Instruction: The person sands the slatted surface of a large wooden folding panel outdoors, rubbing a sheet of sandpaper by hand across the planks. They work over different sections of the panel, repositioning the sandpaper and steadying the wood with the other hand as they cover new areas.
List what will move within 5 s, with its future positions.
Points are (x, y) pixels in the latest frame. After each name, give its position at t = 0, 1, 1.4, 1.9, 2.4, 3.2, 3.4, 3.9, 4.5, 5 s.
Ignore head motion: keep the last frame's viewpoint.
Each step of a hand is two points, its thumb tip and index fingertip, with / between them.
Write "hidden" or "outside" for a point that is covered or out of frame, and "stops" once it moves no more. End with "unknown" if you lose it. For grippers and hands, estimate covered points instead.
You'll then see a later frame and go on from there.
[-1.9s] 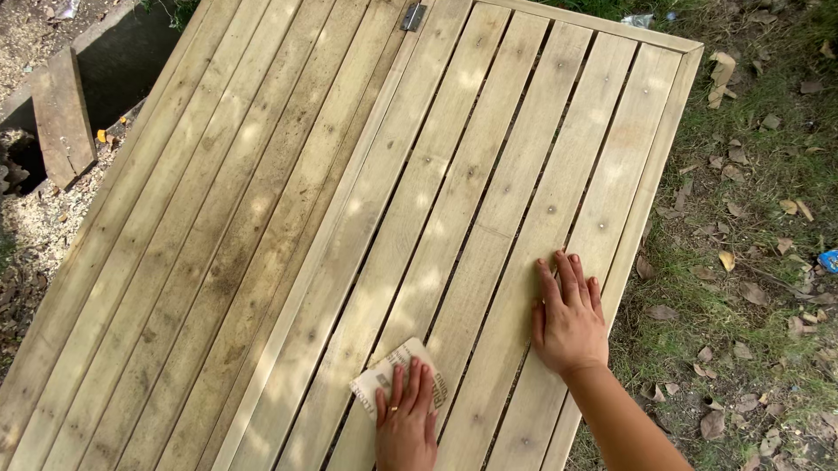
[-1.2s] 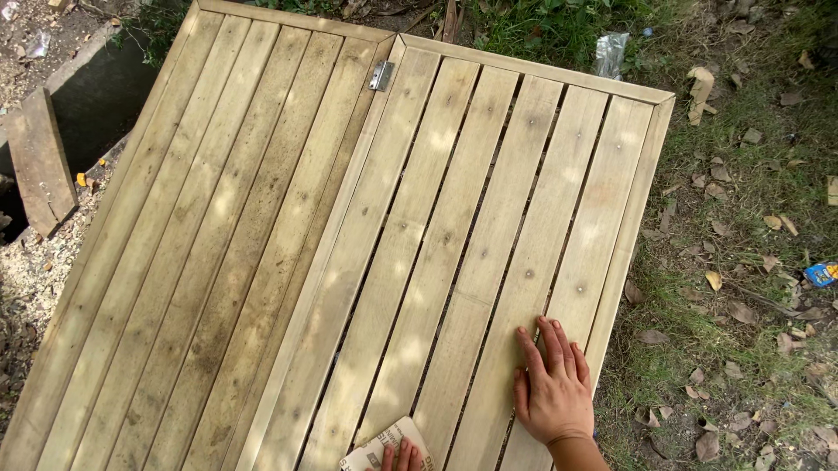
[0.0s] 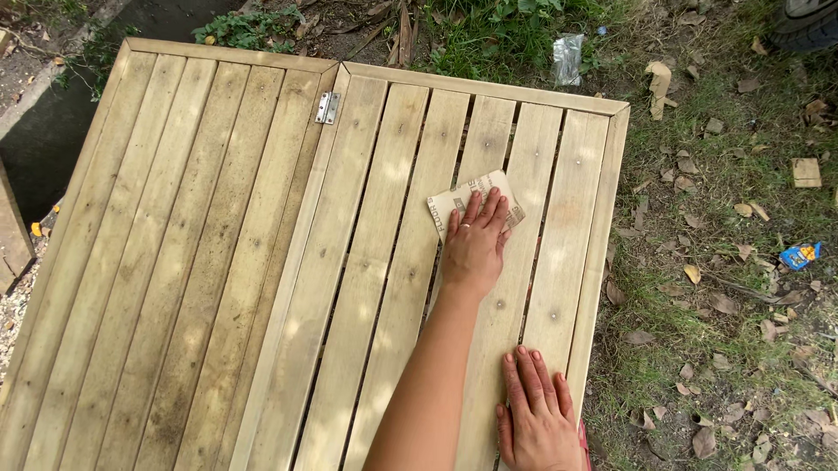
folded sandpaper sheet with printed beige backing: (475, 209) (477, 230) (483, 100) (438, 290) (493, 226) (573, 386) (586, 372) (561, 302) (591, 140) (576, 229)
left hand: (508, 232)/(508, 193) (515, 254)/(509, 206) (517, 111)/(511, 77) (475, 276)/(468, 236) (528, 250)/(522, 205) (541, 343)/(558, 350) (554, 328)/(572, 341) (467, 243)/(452, 218) (457, 256)/(444, 217) (456, 263)/(440, 227)
right hand: (502, 404)/(512, 354) (556, 193)/(563, 151) (555, 203)/(560, 164) (555, 201)/(561, 159) (582, 186)/(588, 138) (592, 361)/(545, 295) (617, 372)/(579, 284) (532, 323)/(565, 259) (546, 127)/(589, 84) (535, 226)/(572, 185)

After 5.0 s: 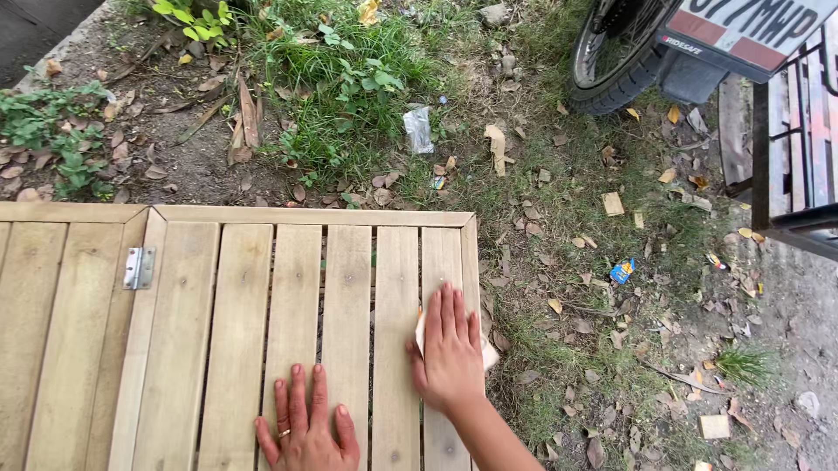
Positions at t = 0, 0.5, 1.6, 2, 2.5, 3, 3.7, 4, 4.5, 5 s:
folded sandpaper sheet with printed beige backing: (453, 340) (444, 367) (444, 322) (457, 433) (470, 355) (479, 325) (454, 390) (384, 247) (289, 299) (192, 357)
left hand: (341, 406)/(316, 369) (338, 406)/(311, 369) (340, 405)/(317, 365) (340, 404)/(318, 362) (340, 406)/(316, 364) (341, 406)/(317, 364) (343, 405)/(315, 362) (350, 406)/(323, 368) (361, 401)/(335, 366) outside
right hand: (415, 343)/(441, 295) (405, 375)/(432, 319) (405, 324)/(429, 274) (410, 449)/(423, 381) (424, 355)/(444, 299) (436, 319)/(458, 271) (414, 402)/(412, 346) (334, 238)/(350, 185) (258, 326)/(224, 280) (175, 403)/(136, 364)

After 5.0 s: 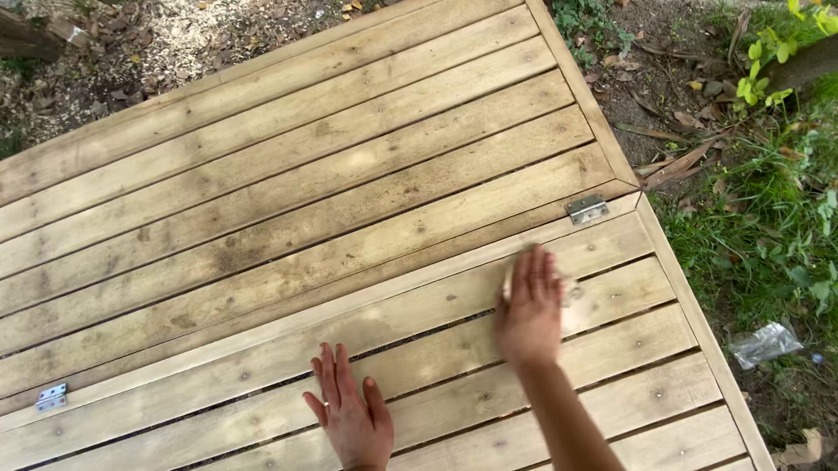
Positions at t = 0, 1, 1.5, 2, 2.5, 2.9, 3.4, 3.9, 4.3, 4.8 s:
folded sandpaper sheet with printed beige backing: (541, 288) (373, 330) (261, 341) (397, 308) (416, 309) (226, 341) (505, 282) (600, 239) (523, 282) (615, 245)
left hand: (368, 378)/(342, 346) (351, 405)/(303, 393) (349, 404)/(303, 404) (343, 405)/(293, 409) (346, 406)/(297, 409) (349, 405)/(301, 399) (345, 404)/(300, 397) (345, 405)/(301, 399) (418, 333)/(370, 321) (528, 300)/(484, 288)
right hand: (495, 287)/(520, 249) (362, 383)/(319, 343) (241, 391)/(213, 370) (398, 352)/(359, 340) (432, 355)/(377, 348) (221, 387)/(179, 368) (467, 306)/(459, 255) (574, 269)/(557, 233) (507, 312)/(485, 281) (598, 283)/(564, 256)

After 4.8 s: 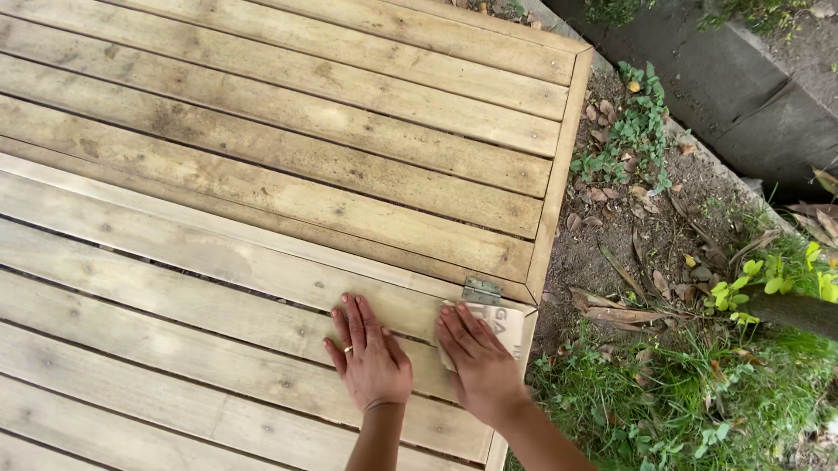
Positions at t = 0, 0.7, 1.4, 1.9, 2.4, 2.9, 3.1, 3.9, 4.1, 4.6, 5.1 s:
folded sandpaper sheet with printed beige backing: (482, 336) (451, 339) (393, 287) (380, 279) (411, 289) (446, 336) (385, 282) (438, 345) (564, 384) (538, 350) (533, 326)
left hand: (384, 331)/(356, 295) (366, 337)/(337, 305) (386, 387)/(350, 359) (385, 388)/(352, 358) (384, 389)/(352, 360) (383, 389)/(352, 361) (383, 389)/(351, 360) (381, 389)/(349, 359) (380, 389)/(349, 359) (411, 359)/(383, 322) (456, 284)/(437, 246)
right hand: (446, 357)/(435, 316) (456, 375)/(431, 304) (388, 323)/(372, 277) (379, 303)/(360, 266) (417, 319)/(398, 281) (438, 348)/(415, 307) (393, 313)/(373, 277) (441, 366)/(417, 333) (564, 393)/(556, 352) (512, 368)/(515, 312) (510, 355)/(507, 304)

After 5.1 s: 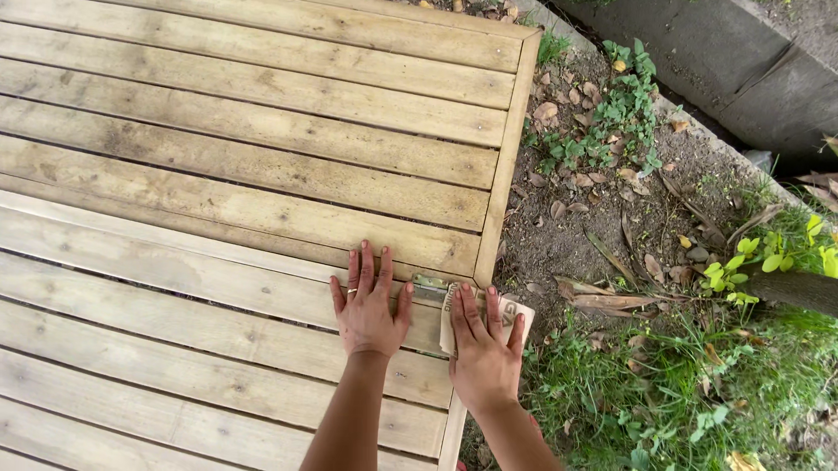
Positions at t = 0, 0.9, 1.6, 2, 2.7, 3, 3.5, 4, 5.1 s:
folded sandpaper sheet with printed beige backing: (484, 323) (499, 325) (519, 314) (497, 244) (518, 199) (535, 128) (506, 246) (533, 114) (515, 193)
left hand: (406, 284)/(385, 247) (401, 289)/(391, 253) (401, 289)/(392, 251) (402, 291)/(391, 252) (403, 297)/(387, 264) (422, 184)/(403, 147) (427, 163)/(417, 129) stops
right hand: (464, 353)/(457, 302) (470, 338)/(475, 280) (515, 337)/(519, 296) (489, 235)/(520, 222) (506, 159)/(538, 147) (526, 91)/(555, 86) (499, 222)/(529, 198) (527, 79)/(553, 66) (511, 160)/(539, 144)

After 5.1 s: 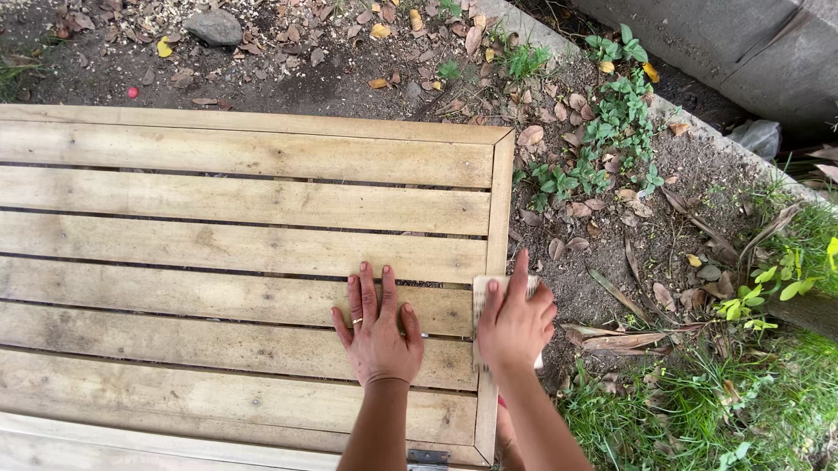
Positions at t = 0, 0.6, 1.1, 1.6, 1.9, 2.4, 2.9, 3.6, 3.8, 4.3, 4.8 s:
folded sandpaper sheet with printed beige backing: (507, 321) (504, 324) (498, 417) (497, 445) (501, 433) (500, 468) (498, 458) (512, 400) (512, 430) (498, 447) (498, 439)
right hand: (497, 282)/(527, 254) (497, 286)/(525, 252) (495, 384)/(526, 350) (480, 408)/(532, 374) (484, 403)/(520, 386) (484, 417)/(521, 401) (480, 438)/(518, 421) (495, 374)/(513, 356) (499, 399)/(536, 369) (484, 408)/(521, 392) (485, 394)/(520, 382)

